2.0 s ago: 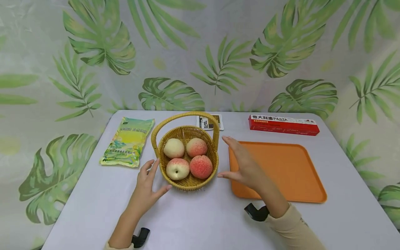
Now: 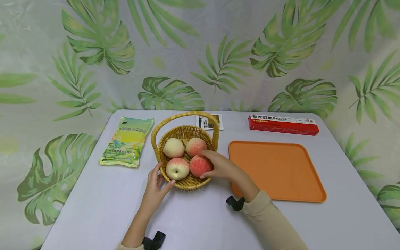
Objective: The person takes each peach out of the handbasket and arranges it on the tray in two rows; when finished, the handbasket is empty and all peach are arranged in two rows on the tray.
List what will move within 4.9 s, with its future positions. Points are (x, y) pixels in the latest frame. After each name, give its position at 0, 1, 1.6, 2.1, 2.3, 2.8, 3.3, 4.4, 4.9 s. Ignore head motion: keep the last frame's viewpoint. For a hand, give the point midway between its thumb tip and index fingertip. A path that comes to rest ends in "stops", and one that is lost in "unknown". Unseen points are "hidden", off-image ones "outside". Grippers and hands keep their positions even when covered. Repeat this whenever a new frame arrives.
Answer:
red peach: (201, 166) (200, 166) (200, 165) (204, 161) (218, 155) (250, 151) (248, 152) (245, 150) (245, 148)
right hand: (202, 165) (200, 165) (201, 164) (206, 160) (221, 156) (252, 147) stops

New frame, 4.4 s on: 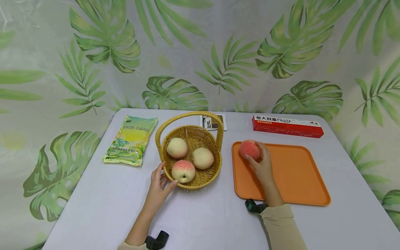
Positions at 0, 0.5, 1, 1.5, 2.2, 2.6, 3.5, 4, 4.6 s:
right hand: (252, 147) (253, 148) (257, 146) (225, 153) (195, 165) (192, 166) (187, 168) (184, 169) (183, 170)

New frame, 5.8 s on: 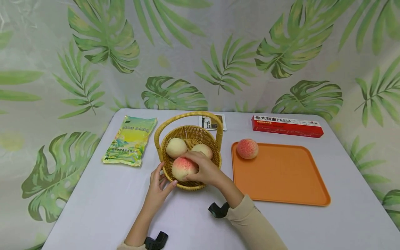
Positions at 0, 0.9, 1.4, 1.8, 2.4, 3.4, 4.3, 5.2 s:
pink and cream peach: (184, 169) (261, 147) (278, 152) (278, 154) (278, 152) stops
right hand: (184, 167) (264, 146) (282, 148) (281, 150) (281, 150) (284, 150) (222, 151) (203, 154)

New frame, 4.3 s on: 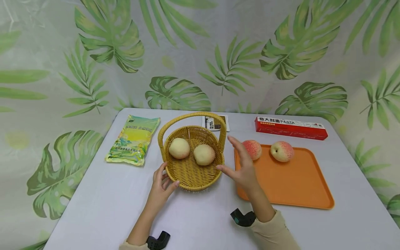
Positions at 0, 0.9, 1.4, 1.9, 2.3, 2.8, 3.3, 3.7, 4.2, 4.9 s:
pale peach with pink blush: (204, 155) (204, 155) (204, 155) (204, 154) (204, 155) (201, 157) (200, 159) (200, 159) (203, 158) (252, 171)
right hand: (226, 152) (206, 154) (205, 153) (203, 152) (202, 153) (202, 156) (200, 158) (201, 158) (204, 158) (253, 172)

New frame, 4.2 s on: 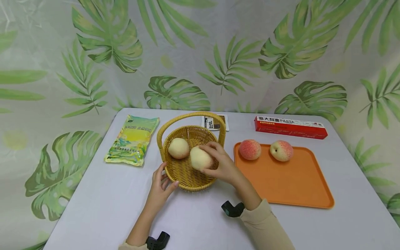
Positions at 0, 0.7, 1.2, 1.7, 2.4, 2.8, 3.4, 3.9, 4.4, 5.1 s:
pale peach with pink blush: (202, 158) (251, 171) (252, 180) stops
right hand: (203, 158) (253, 172) (255, 179) (255, 178) (256, 177) (256, 174) (211, 155) (191, 146) (187, 147) (184, 149)

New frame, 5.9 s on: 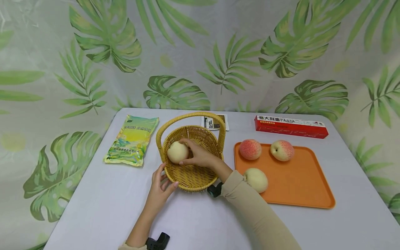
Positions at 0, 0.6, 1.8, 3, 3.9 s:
pale peach with pink blush: (177, 152) (178, 155) (181, 155) (286, 181) (289, 183)
right hand: (182, 152) (180, 153) (185, 154) (288, 178) (294, 178)

